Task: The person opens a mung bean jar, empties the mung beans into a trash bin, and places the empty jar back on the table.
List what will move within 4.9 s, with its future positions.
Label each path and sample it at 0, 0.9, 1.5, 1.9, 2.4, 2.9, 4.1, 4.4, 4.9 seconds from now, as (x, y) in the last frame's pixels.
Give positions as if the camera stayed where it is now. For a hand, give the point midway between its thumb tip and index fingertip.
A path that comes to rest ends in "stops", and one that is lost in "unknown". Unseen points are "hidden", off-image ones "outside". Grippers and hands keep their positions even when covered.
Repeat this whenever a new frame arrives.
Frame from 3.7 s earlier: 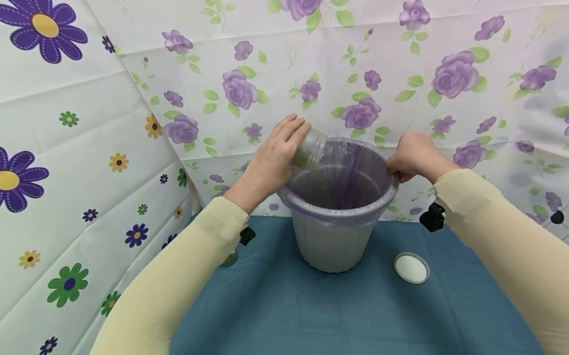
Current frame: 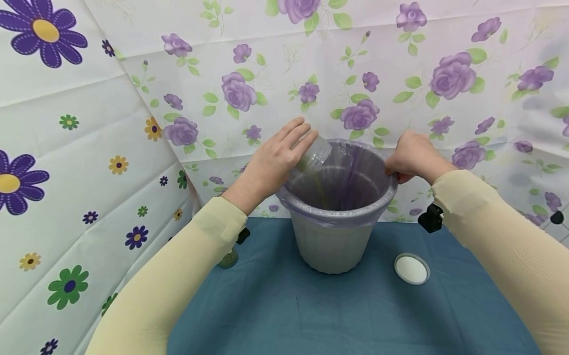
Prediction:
left hand: (300, 142) (304, 140) (305, 141) (309, 147) (308, 150) (308, 149) (302, 151) stops

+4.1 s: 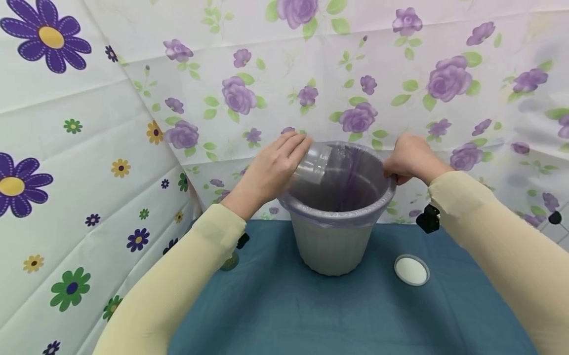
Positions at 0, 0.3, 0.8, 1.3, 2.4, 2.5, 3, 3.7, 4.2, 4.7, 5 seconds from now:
wide clear plastic jar: (307, 161) (308, 162) (307, 162) (310, 160) (298, 153) (298, 155) (300, 162) (267, 163) (232, 176) (246, 209) (255, 221)
left hand: (301, 153) (301, 151) (301, 152) (303, 148) (285, 154) unknown

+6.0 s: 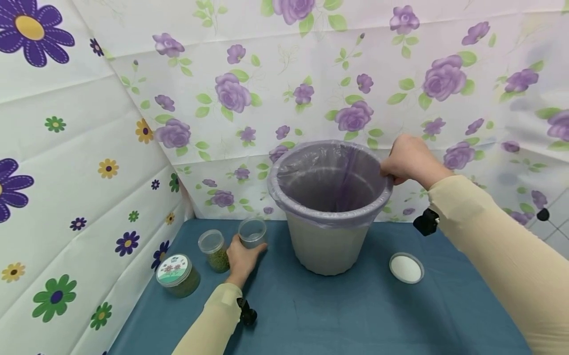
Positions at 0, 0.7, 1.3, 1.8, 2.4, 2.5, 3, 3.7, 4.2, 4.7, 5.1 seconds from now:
slim mung bean jar with clear lid: (214, 250) (214, 250) (214, 250) (214, 250) (214, 250) (214, 250) (214, 250) (214, 250) (218, 246) (217, 249) (229, 259)
left hand: (252, 236) (246, 233) (252, 234) (256, 243) (260, 250) (260, 251) (249, 253) (213, 244) (215, 243) (219, 250) (234, 257)
right hand: (384, 173) (378, 174) (393, 166) (400, 210) (377, 259) (374, 263) (366, 268) (369, 267) (367, 268) stops

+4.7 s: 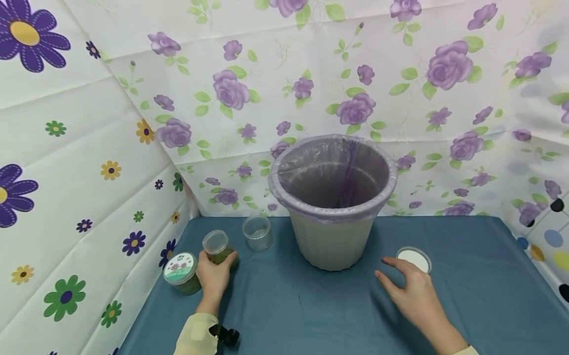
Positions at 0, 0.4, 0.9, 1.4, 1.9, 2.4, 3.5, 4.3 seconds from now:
slim mung bean jar with clear lid: (219, 248) (231, 258) (286, 267) (324, 274) (334, 275) (337, 276) (334, 278) (332, 276)
left hand: (223, 247) (238, 255) (289, 266) (322, 273) (330, 273) (331, 274) (326, 278) (324, 276)
right hand: (371, 263) (368, 264) (360, 262) (353, 258) (344, 261) (340, 266) stops

